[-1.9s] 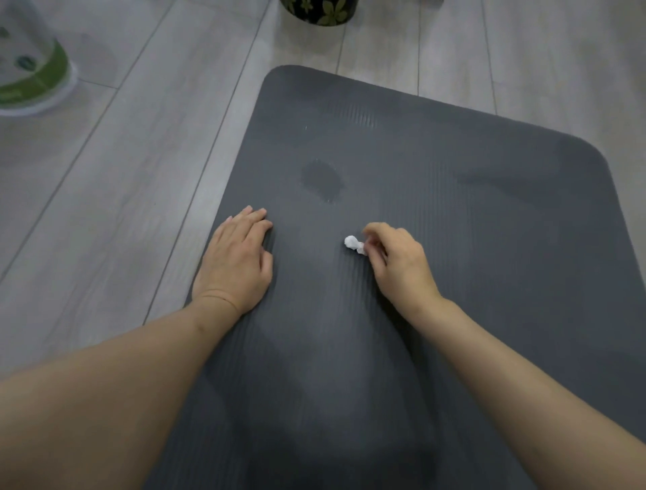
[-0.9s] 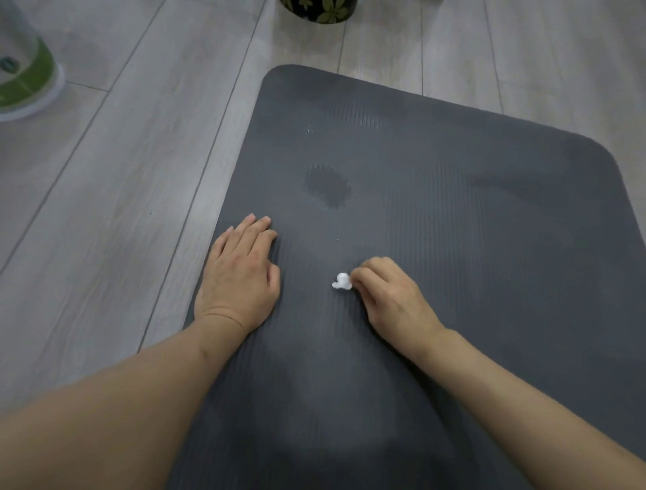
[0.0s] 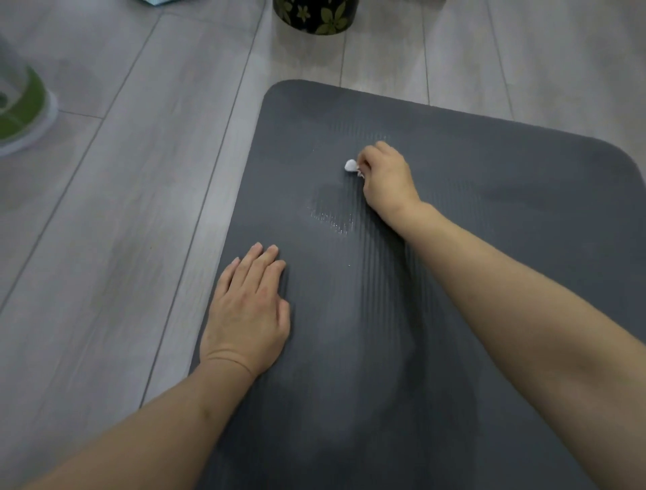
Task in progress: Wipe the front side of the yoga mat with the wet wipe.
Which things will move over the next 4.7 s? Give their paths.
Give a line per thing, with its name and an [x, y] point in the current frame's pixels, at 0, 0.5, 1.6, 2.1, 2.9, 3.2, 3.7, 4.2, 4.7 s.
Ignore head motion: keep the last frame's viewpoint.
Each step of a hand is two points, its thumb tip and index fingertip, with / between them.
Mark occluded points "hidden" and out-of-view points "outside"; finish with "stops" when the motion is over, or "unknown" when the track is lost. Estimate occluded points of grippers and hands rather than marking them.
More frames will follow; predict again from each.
crumpled white wet wipe: [352, 167] [337, 179] [315, 248] [300, 275] [294, 296] [287, 307] [289, 236] [265, 192] [245, 161]
left hand: [276, 297]/[277, 268] [276, 297]/[278, 268] [277, 297]/[278, 267] [273, 293]/[270, 257] [253, 312]/[264, 295] [243, 326]/[249, 287] [251, 356]/[253, 307] [250, 355]/[244, 303] [251, 354]/[245, 302]
right hand: [372, 170]/[367, 174] [353, 177]/[351, 183] [323, 239]/[328, 249] [313, 270]/[315, 278] [310, 297]/[311, 308] [300, 303]/[308, 318] [309, 239]/[308, 249] [282, 194]/[287, 210] [265, 164]/[270, 179]

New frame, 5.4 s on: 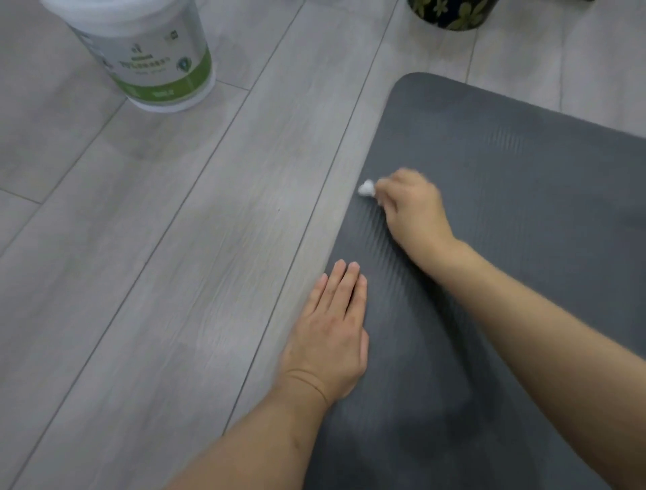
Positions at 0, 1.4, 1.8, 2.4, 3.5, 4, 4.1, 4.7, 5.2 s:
crumpled white wet wipe: [367, 189] [396, 128] [373, 139] [386, 141] [413, 144] [429, 173] [430, 171] [437, 170] [450, 159]
left hand: [357, 325]/[356, 276] [379, 198]/[377, 170] [381, 199]/[379, 169] [381, 201]/[379, 172] [380, 199]/[379, 171] [381, 199]/[377, 173] [381, 200]/[377, 172] [381, 200]/[377, 171] [392, 195]/[391, 173]
right hand: [387, 192]/[389, 205] [410, 126]/[410, 134] [388, 139]/[384, 142] [398, 136]/[396, 144] [423, 138]/[422, 145] [445, 167]/[441, 174] [446, 164]/[443, 171] [451, 168]/[451, 176] [462, 154]/[461, 167]

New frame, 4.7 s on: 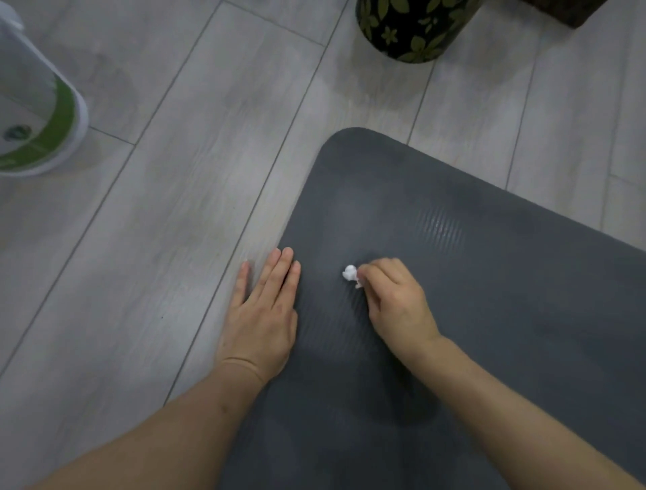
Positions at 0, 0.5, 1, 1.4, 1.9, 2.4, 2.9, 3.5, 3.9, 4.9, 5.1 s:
crumpled white wet wipe: [351, 274] [366, 265] [392, 206] [373, 137] [366, 121] [337, 125] [381, 139] [397, 141] [363, 226] [414, 330] [417, 304]
left hand: [286, 305]/[289, 262] [299, 300]/[304, 266] [298, 300]/[303, 266] [297, 300]/[303, 267] [297, 301]/[303, 270] [297, 302]/[303, 269] [298, 302]/[304, 269] [298, 301]/[303, 269] [298, 301]/[304, 268] [357, 304]/[363, 277] [383, 273]/[385, 242]
right hand: [366, 275]/[365, 284] [378, 263]/[377, 274] [403, 208]/[400, 216] [392, 142]/[384, 144] [380, 127]/[374, 130] [351, 131]/[346, 136] [391, 139]/[389, 144] [408, 141]/[408, 149] [373, 224]/[376, 235] [427, 334]/[427, 342] [431, 305]/[427, 314]

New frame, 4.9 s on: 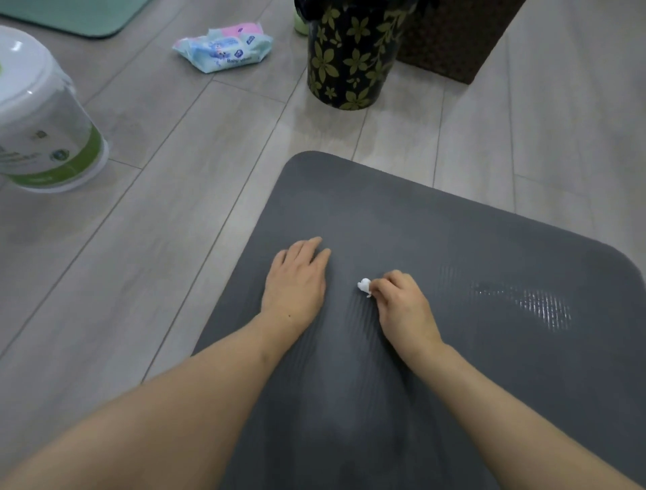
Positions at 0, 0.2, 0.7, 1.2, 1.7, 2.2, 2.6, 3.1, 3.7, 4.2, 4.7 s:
crumpled white wet wipe: [364, 287] [365, 266] [365, 222] [352, 214] [377, 193] [391, 186] [402, 183] [404, 209] [417, 193] [411, 255] [420, 209]
left hand: [316, 271]/[321, 252] [337, 247]/[337, 226] stops
right hand: [376, 289]/[376, 295] [374, 264]/[375, 275] [372, 221]/[371, 226] [361, 210]/[358, 217] [386, 190]/[386, 199] [403, 187]/[397, 190] [414, 184]/[406, 182] [417, 206]/[411, 207] [429, 194]/[422, 193] [428, 248]/[419, 250] [436, 214]/[432, 215]

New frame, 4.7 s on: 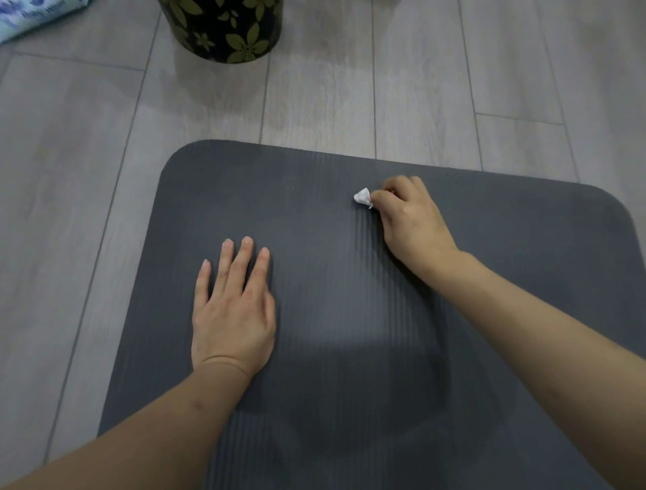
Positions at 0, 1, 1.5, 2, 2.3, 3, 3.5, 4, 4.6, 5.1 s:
crumpled white wet wipe: [363, 198] [379, 201] [376, 171] [397, 379] [447, 349] [432, 320] [428, 298] [406, 251] [429, 228] [399, 175]
left hand: [260, 287]/[257, 250] [261, 288]/[257, 250] [261, 288]/[257, 250] [283, 295]/[289, 276] [359, 319]/[364, 283] [384, 291]/[376, 249] [379, 293]/[371, 252] stops
right hand: [385, 202]/[381, 203] [394, 207]/[387, 205] [401, 177]/[389, 178] [418, 382]/[410, 389] [467, 357]/[459, 356] [453, 322]/[448, 324] [448, 296]/[439, 297] [426, 250]/[417, 253] [444, 226]/[438, 235] [422, 184]/[413, 187]

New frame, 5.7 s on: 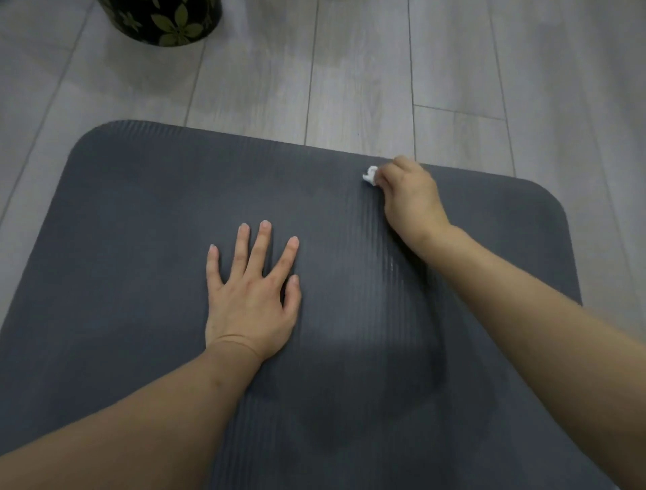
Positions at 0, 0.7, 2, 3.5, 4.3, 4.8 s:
crumpled white wet wipe: [370, 176] [379, 303] [402, 313] [427, 247] [410, 218] [430, 158]
left hand: [290, 277]/[289, 237] [290, 277]/[289, 237] [288, 278]/[287, 237] [386, 282]/[380, 241] [380, 284]/[376, 246] [386, 285]/[377, 246]
right hand: [388, 180]/[384, 186] [395, 295]/[388, 299] [415, 312]/[407, 313] [446, 251]/[443, 256] [429, 224]/[421, 226] [451, 163]/[443, 164]

